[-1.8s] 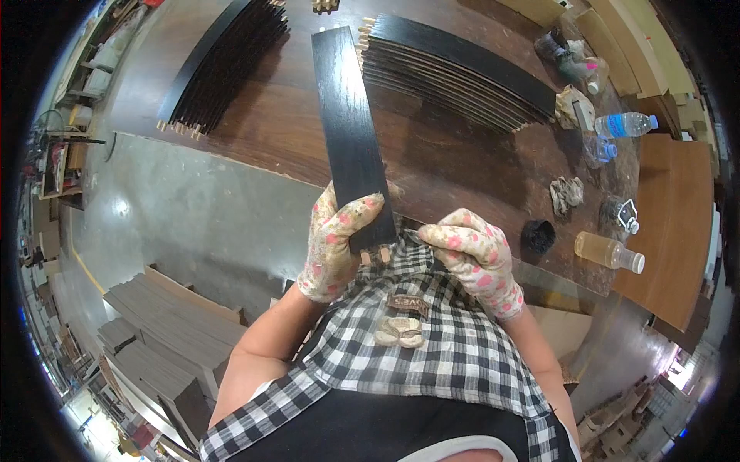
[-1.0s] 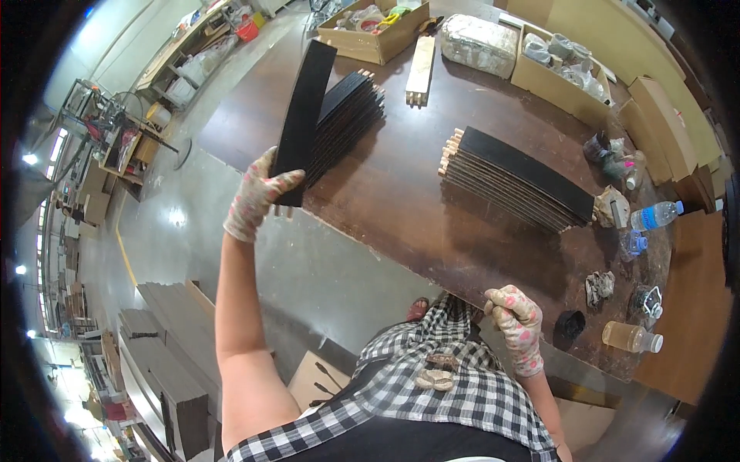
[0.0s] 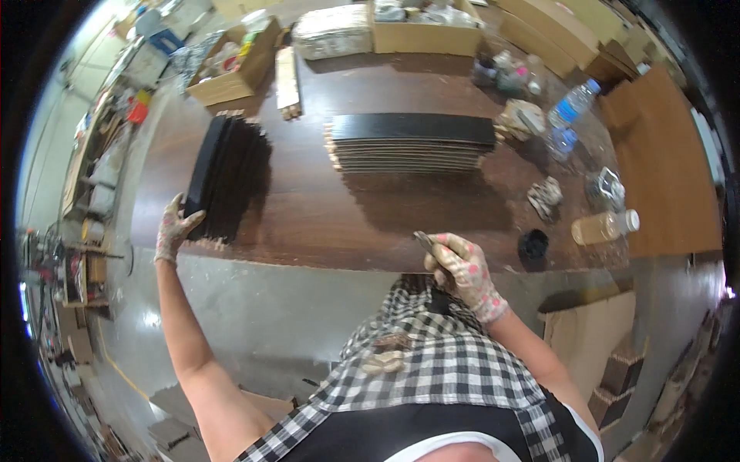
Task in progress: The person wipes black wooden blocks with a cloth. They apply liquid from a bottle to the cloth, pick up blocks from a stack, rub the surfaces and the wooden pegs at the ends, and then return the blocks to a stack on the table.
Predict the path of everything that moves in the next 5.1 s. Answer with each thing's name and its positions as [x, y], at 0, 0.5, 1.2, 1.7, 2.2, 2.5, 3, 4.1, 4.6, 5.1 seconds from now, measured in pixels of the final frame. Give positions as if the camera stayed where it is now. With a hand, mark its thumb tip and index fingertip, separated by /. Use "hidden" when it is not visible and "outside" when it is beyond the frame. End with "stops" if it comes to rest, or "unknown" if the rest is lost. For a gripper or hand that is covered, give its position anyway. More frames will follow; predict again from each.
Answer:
small metal scraper: [429, 247] [551, 219] [550, 233] [549, 241] [580, 168] [593, 160] [615, 148] hidden hidden [520, 229]
small black cup: [532, 245] [532, 245] [532, 245] [532, 245] [532, 245] [523, 253] [563, 157] hidden hidden hidden
cut-off bottle top with blue cap and handle: [562, 142] [562, 142] [562, 142] [562, 142] [562, 142] [550, 144] [591, 149] [572, 146] stops
left hand: [201, 213]/[184, 194] [254, 191]/[255, 175] [522, 207]/[545, 181] [519, 206]/[540, 178] [511, 269]/[523, 212] [502, 276]/[527, 233] [559, 180]/[551, 132] [533, 175]/[539, 148] [496, 237]/[501, 222] [488, 251]/[496, 235]
right hand: [436, 246]/[425, 244] [546, 228]/[543, 218] [544, 245]/[541, 230] [547, 245]/[545, 249] [572, 174]/[572, 173] [556, 144]/[562, 133] [601, 156]/[610, 149] [573, 170]/[582, 158] [536, 221]/[536, 210] [528, 197]/[534, 188]

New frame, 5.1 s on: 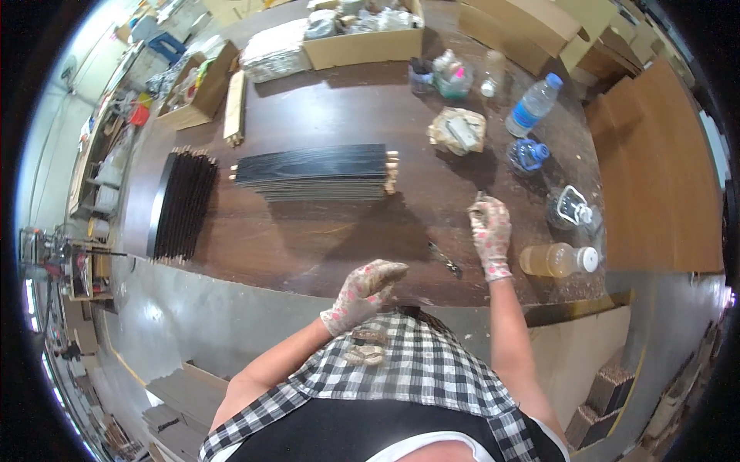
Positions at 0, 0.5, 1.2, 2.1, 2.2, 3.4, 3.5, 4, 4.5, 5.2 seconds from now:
black wooden slat with pegs: [310, 162] [310, 162] [339, 170] [319, 197] [322, 199] [336, 190] [335, 186] [327, 193] [332, 195] [335, 189]
stack of black wooden slats: [317, 187] [317, 187] [330, 195] [326, 209] stops
crumpled gray cloth: [480, 206] [322, 165] [403, 215] [345, 187] [298, 188] [407, 208] [403, 205] [368, 169] [466, 217] [605, 260]
left hand: [392, 283]/[402, 266] [287, 185]/[274, 142] [268, 220]/[255, 170] [272, 224]/[272, 179] [276, 217]/[278, 182] [267, 208]/[271, 174] [265, 202]/[274, 172] [276, 218]/[258, 169] [282, 220]/[265, 169] [272, 217]/[255, 167]
right hand: [469, 214]/[476, 204] [331, 154]/[329, 134] [405, 209]/[419, 185] [370, 185]/[370, 172] [321, 191]/[321, 181] [426, 184]/[432, 171] [423, 183]/[428, 168] [394, 166]/[397, 152] [497, 206]/[491, 201] [597, 256]/[613, 253]

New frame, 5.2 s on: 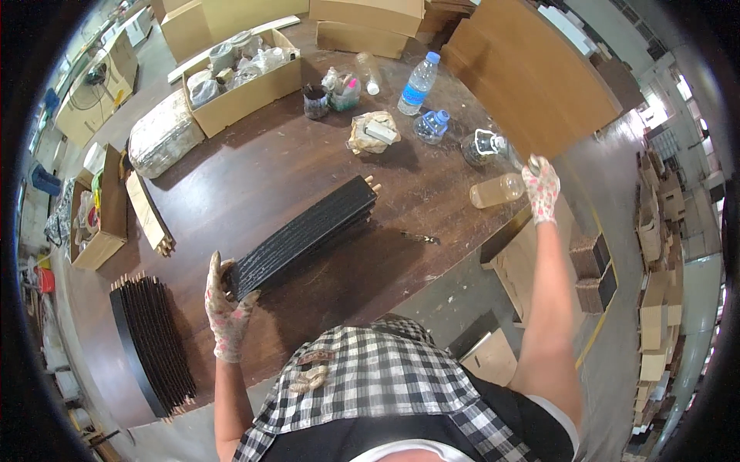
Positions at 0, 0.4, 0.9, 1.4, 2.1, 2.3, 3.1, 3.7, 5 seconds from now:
crumpled gray cloth: [534, 165] [507, 223] [410, 249] [241, 287] [287, 240] [279, 240] [244, 244] [257, 245] [377, 199]
white-capped bottle of amber liquid: [501, 189] [499, 172] [467, 182] stops
left hand: [262, 291]/[214, 253] [257, 292]/[213, 254] [263, 291]/[227, 257] [268, 285]/[241, 259] [272, 288]/[243, 262] [269, 288]/[246, 260] [281, 284]/[250, 253] [277, 284]/[254, 256] [252, 296]/[228, 263]
right hand: [525, 167]/[535, 157] [526, 206]/[517, 203] [487, 154]/[492, 143] [242, 295]/[235, 261] [290, 236]/[297, 200] [385, 164]/[391, 160] [244, 281]/[242, 278] [263, 272]/[264, 267] [373, 187]/[379, 188]

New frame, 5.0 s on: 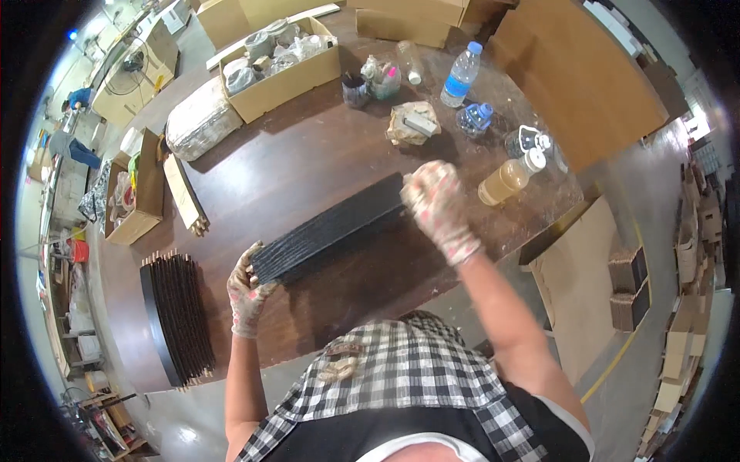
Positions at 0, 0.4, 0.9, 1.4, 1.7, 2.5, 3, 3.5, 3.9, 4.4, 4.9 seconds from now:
crumpled gray cloth: [410, 194] [429, 191] [328, 213] [270, 246] [265, 241] [316, 218] [286, 248] [330, 210] [415, 217] [346, 274] [346, 275]
left hand: [279, 282]/[258, 248] [276, 283]/[255, 247] [297, 275]/[276, 243] [303, 276]/[283, 248] stops
right hand: [407, 181]/[414, 182] [428, 183]/[433, 184] [336, 233]/[330, 231] [284, 277]/[273, 272] [281, 261]/[268, 257] [322, 241]/[316, 231] [298, 276]/[289, 271] [333, 229]/[327, 224] [400, 180]/[406, 181] [317, 261]/[334, 250] [314, 265]/[337, 254]

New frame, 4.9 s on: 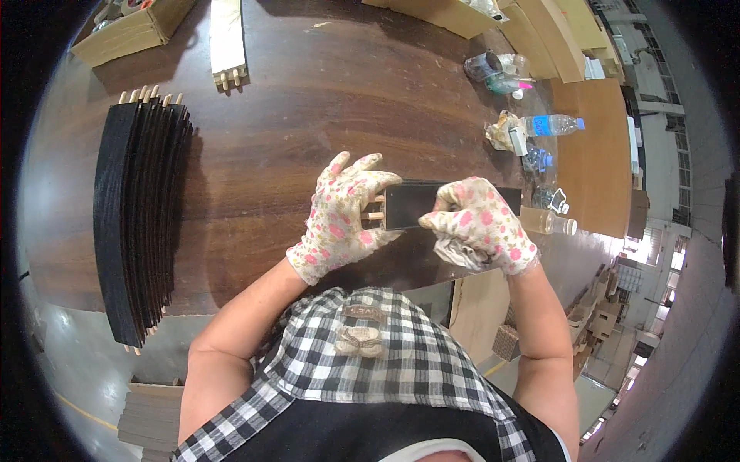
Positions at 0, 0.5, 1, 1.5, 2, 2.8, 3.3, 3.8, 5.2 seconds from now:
black wooden slat with pegs: [465, 203] [465, 205] [462, 203] [462, 205] [468, 205] [450, 201] [435, 193] [424, 188] [443, 197]
crumpled gray cloth: [460, 252] [441, 229] [459, 201] [445, 232] [398, 237] [515, 234] [561, 217] [559, 219] [513, 226]
left hand: [399, 226]/[395, 182] [403, 228]/[397, 182] [402, 226]/[397, 182] [402, 229]/[394, 181] [401, 226]/[394, 182] [372, 218]/[375, 172] [374, 220]/[346, 158] [363, 219]/[337, 158] [372, 217]/[359, 166]
right hand: [426, 223]/[446, 222] [406, 198]/[429, 196] [466, 155]/[468, 163] [436, 230]/[440, 225] [397, 230]/[397, 227] [531, 226]/[530, 227] [565, 215]/[570, 214] [557, 218]/[571, 218] [526, 209]/[524, 210]

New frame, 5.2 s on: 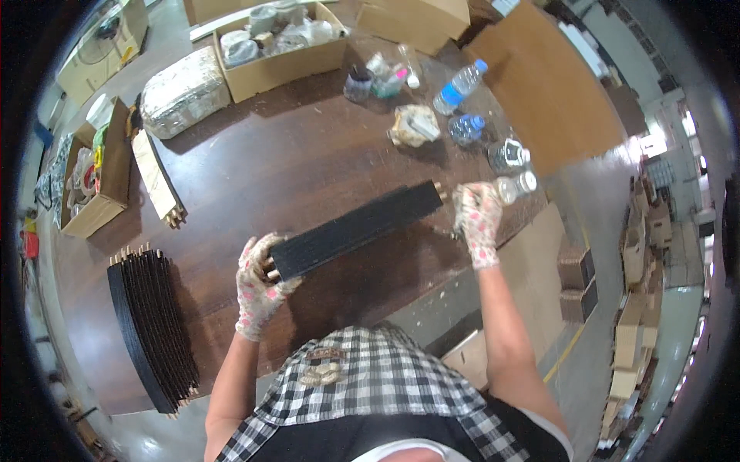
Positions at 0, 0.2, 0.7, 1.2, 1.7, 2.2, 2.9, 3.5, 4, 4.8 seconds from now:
black wooden slat with pegs: [360, 226] [362, 226] [378, 222] [361, 224] [367, 226] [372, 220] [348, 212] [376, 221] [348, 219] [341, 229]
crumpled gray cloth: [460, 210] [439, 207] [318, 260] [356, 257] [285, 271] [367, 236] [455, 199] [461, 186] [464, 176] [453, 213]
left hand: [300, 275]/[277, 239] [305, 277]/[281, 241] [320, 274]/[297, 237] [321, 271]/[298, 235] [320, 267]/[299, 232] [311, 268]/[290, 231] [279, 265]/[253, 235] [297, 270]/[287, 254] [283, 267]/[274, 254] [276, 270]/[262, 251]
right hand: [464, 187]/[464, 188] [438, 188]/[440, 186] [318, 258]/[321, 259] [351, 255]/[347, 255] [289, 274]/[289, 271] [324, 227]/[321, 214] [443, 171]/[439, 162] [304, 242]/[295, 222] [467, 158]/[460, 151] [437, 176]/[425, 190]

